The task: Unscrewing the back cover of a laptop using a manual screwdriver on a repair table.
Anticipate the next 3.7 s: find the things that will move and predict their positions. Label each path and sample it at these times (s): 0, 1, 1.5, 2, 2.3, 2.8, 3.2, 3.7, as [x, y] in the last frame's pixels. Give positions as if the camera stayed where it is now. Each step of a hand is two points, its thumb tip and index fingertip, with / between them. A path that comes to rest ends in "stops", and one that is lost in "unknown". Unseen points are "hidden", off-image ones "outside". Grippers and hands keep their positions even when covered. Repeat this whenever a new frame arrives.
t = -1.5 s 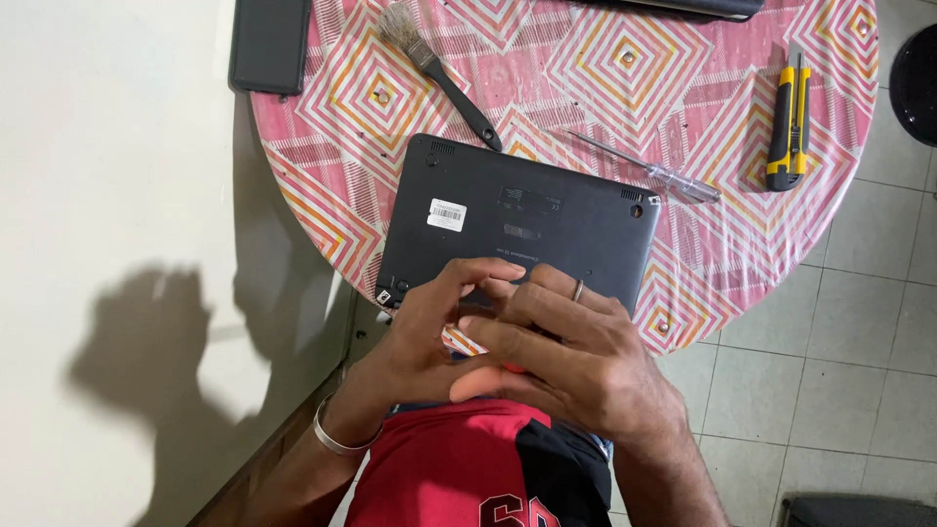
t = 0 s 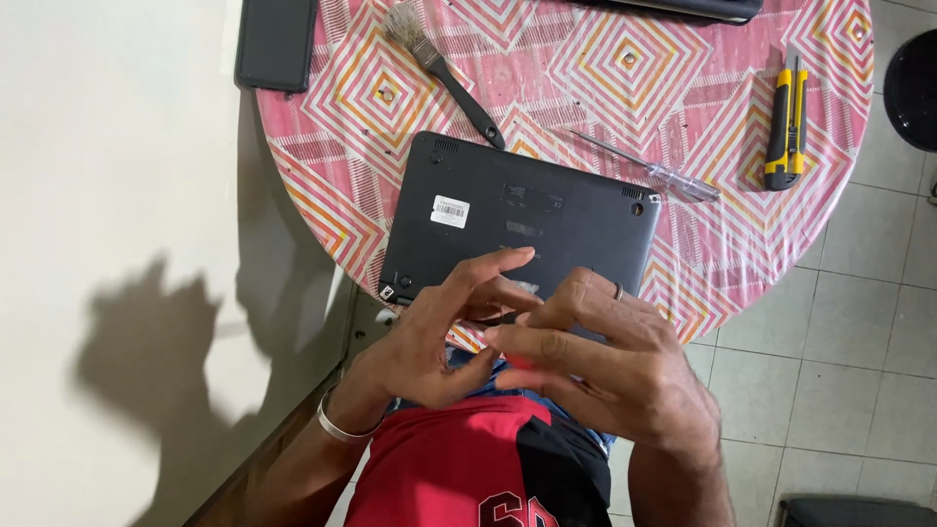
red screwdriver with yellowish grip: [518, 357] [539, 348] [537, 345] [528, 341] [525, 343] [536, 343] [529, 373] [533, 343]
left hand: [501, 342]/[521, 252] [532, 350]/[535, 283] [529, 362]/[535, 275] [522, 364]/[531, 274] [511, 352]/[539, 268] [535, 370]/[538, 264] [528, 360]/[539, 266] [517, 351]/[540, 271]
right hand: [505, 377]/[502, 334] [496, 391]/[558, 345] [492, 381]/[557, 341] [486, 370]/[543, 335] [515, 357]/[521, 335] [504, 370]/[533, 339] [518, 376]/[517, 351] [527, 370]/[509, 353]

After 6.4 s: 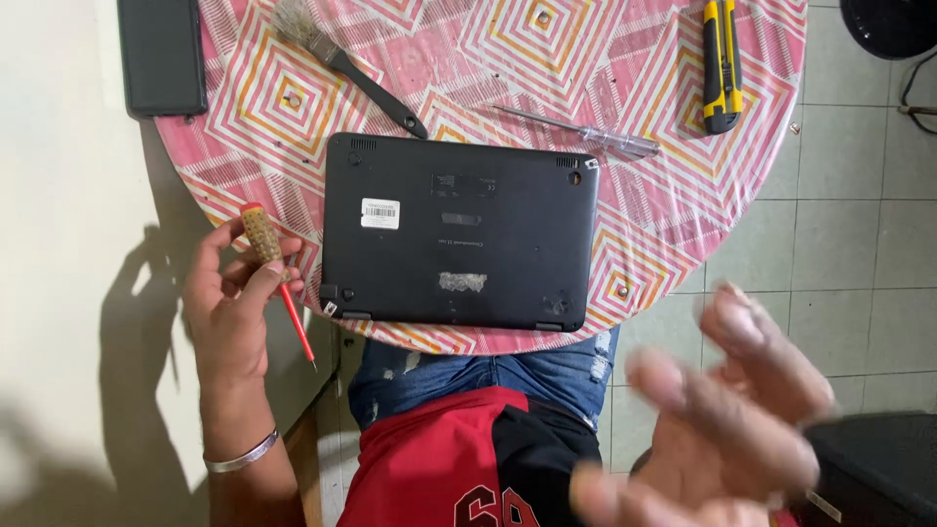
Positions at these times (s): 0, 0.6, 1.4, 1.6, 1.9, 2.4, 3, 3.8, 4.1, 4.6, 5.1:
red screwdriver with yellowish grip: [274, 266] [294, 265] [431, 274] [512, 302] [629, 269] [635, 252] [625, 251] [618, 249] stops
left hand: [279, 262]/[251, 221] [297, 272]/[257, 215] [441, 311]/[406, 227] [518, 340]/[505, 259] [406, 242]/[405, 229] [263, 154]/[251, 147] [260, 240]/[271, 238] [310, 291]/[317, 287] [320, 291]/[323, 287] [317, 284]/[316, 285] [277, 276]/[307, 273]
right hand: [647, 368]/[724, 378] [590, 254]/[607, 204] [547, 285]/[545, 230] [549, 296]/[547, 259] [678, 243]/[664, 231] [686, 229]/[681, 211] [680, 229]/[676, 210] [666, 225]/[663, 206] stops

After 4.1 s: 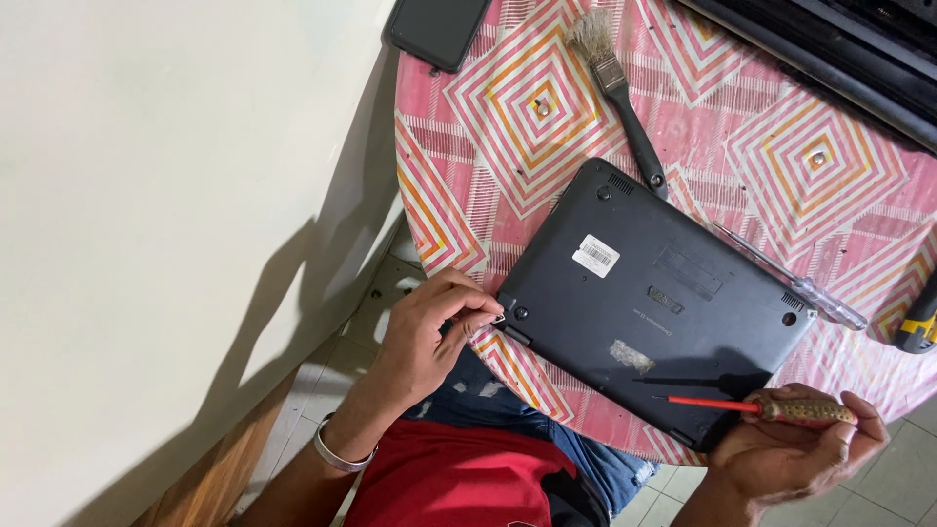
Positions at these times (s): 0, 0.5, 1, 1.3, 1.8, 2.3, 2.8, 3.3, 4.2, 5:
red screwdriver with yellowish grip: [767, 408] [769, 410] [767, 409] [767, 409] [766, 408] [765, 407] [760, 408] [758, 407] [668, 434] [683, 380]
left hand: [490, 313]/[497, 312] [491, 304]/[491, 306] [473, 287]/[490, 290] [482, 286]/[483, 279] [503, 154]/[504, 161] [516, 167]/[519, 155] [529, 196]/[527, 197] [551, 299]/[554, 284] [550, 381]/[543, 362] [512, 135]/[524, 126]
right hand: [844, 424]/[843, 400] [845, 423]/[845, 401] [849, 424]/[843, 397] [847, 425]/[846, 398] [852, 425]/[847, 398] [849, 425]/[845, 401] [850, 426]/[845, 404] [847, 427]/[846, 405] [755, 508]/[790, 466] [766, 420]/[767, 384]

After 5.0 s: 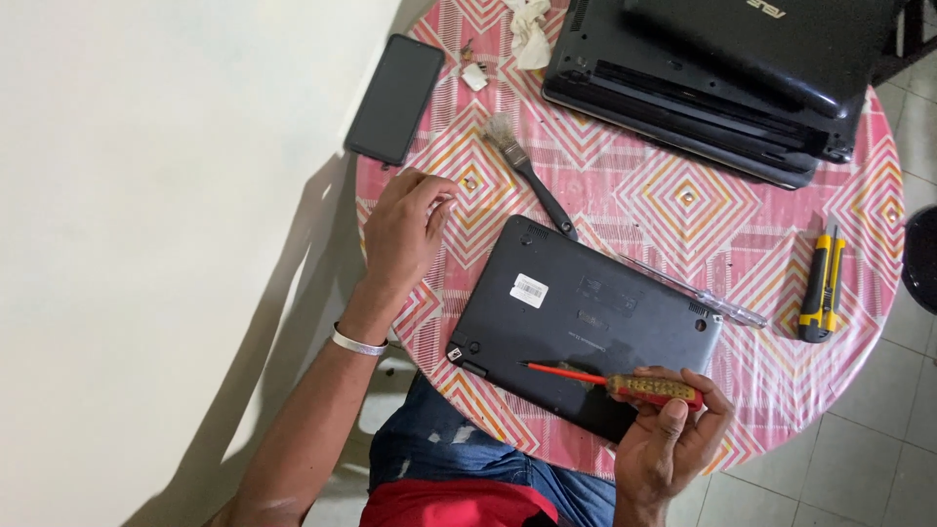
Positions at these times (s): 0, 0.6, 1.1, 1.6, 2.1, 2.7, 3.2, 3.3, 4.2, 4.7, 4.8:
red screwdriver with yellowish grip: [618, 384] [619, 384] [620, 398] [589, 404] [568, 396] [520, 382] [495, 387] [493, 385] [459, 373] [439, 366] [435, 365]
left hand: [447, 202]/[454, 194] [445, 202]/[443, 203] [483, 354]/[473, 344] [476, 360]/[469, 357] [472, 360]/[466, 352] [457, 352]/[456, 345] [456, 355]/[451, 342] [453, 357]/[449, 340] [444, 360]/[447, 345] [432, 353]/[447, 335] [442, 367]/[450, 340]
right hand: [684, 403]/[686, 377] [687, 403]/[686, 375] [685, 432]/[701, 398] [656, 447]/[684, 417] [623, 432]/[641, 394] [566, 409]/[566, 376] [526, 424]/[526, 392] [522, 422]/[522, 390] [430, 390]/[430, 349] [433, 374]/[403, 354] [422, 380]/[418, 361]

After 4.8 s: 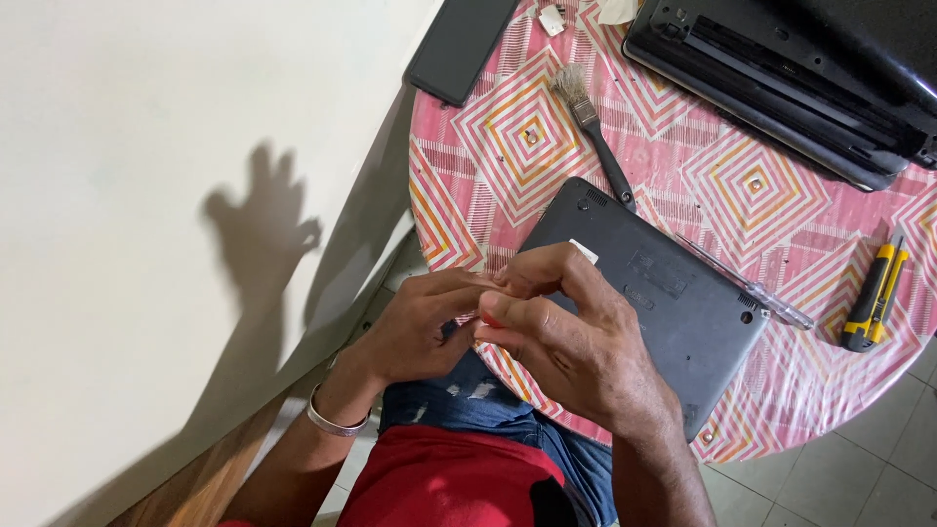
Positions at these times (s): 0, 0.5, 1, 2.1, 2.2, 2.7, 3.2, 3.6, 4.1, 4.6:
red screwdriver with yellowish grip: [490, 318] hidden hidden [515, 341] [524, 331] [506, 369] [500, 309] [539, 326] [524, 317] [501, 323]
left hand: [489, 322]/[500, 296] [492, 334]/[509, 309] [498, 319]/[511, 266] [510, 334]/[530, 248] [518, 342]/[534, 253] [499, 316]/[527, 246] [501, 259]/[520, 246] [498, 300]/[527, 283] [512, 324]/[525, 262] [512, 339]/[524, 266]
right hand: [484, 330]/[486, 309] [497, 350]/[480, 325] [500, 346]/[477, 318] [500, 341]/[502, 325] [474, 335]/[526, 332] [504, 305]/[498, 314] [540, 355]/[498, 318] [485, 324]/[556, 329] [527, 343]/[489, 324] [470, 333]/[489, 311]

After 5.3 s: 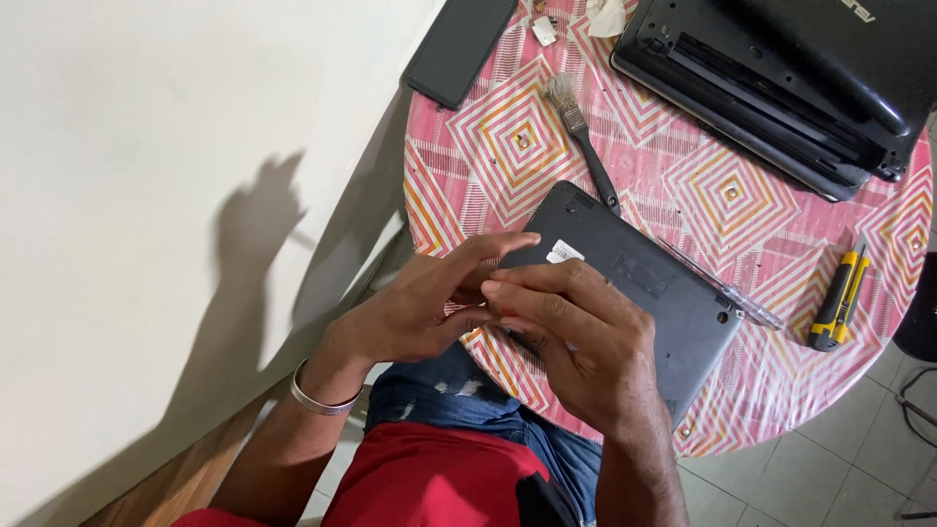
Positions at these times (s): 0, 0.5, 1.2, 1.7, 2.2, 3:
red screwdriver with yellowish grip: [507, 315] [529, 331] [765, 385] [738, 401] [697, 412] [698, 406]
black laptop with white barcode sticker: [606, 309] [606, 309] [625, 308] [617, 323] [605, 324] [596, 328]
left hand: [508, 313]/[534, 241] [520, 354]/[543, 260] [492, 275]/[502, 257] [493, 284]/[488, 267] [472, 265]/[473, 236] [519, 263]/[515, 208]
right hand: [510, 307]/[492, 295] [482, 344]/[542, 331] [748, 408]/[784, 382] [719, 390]/[732, 370] [685, 405]/[672, 391] [683, 398]/[701, 365]

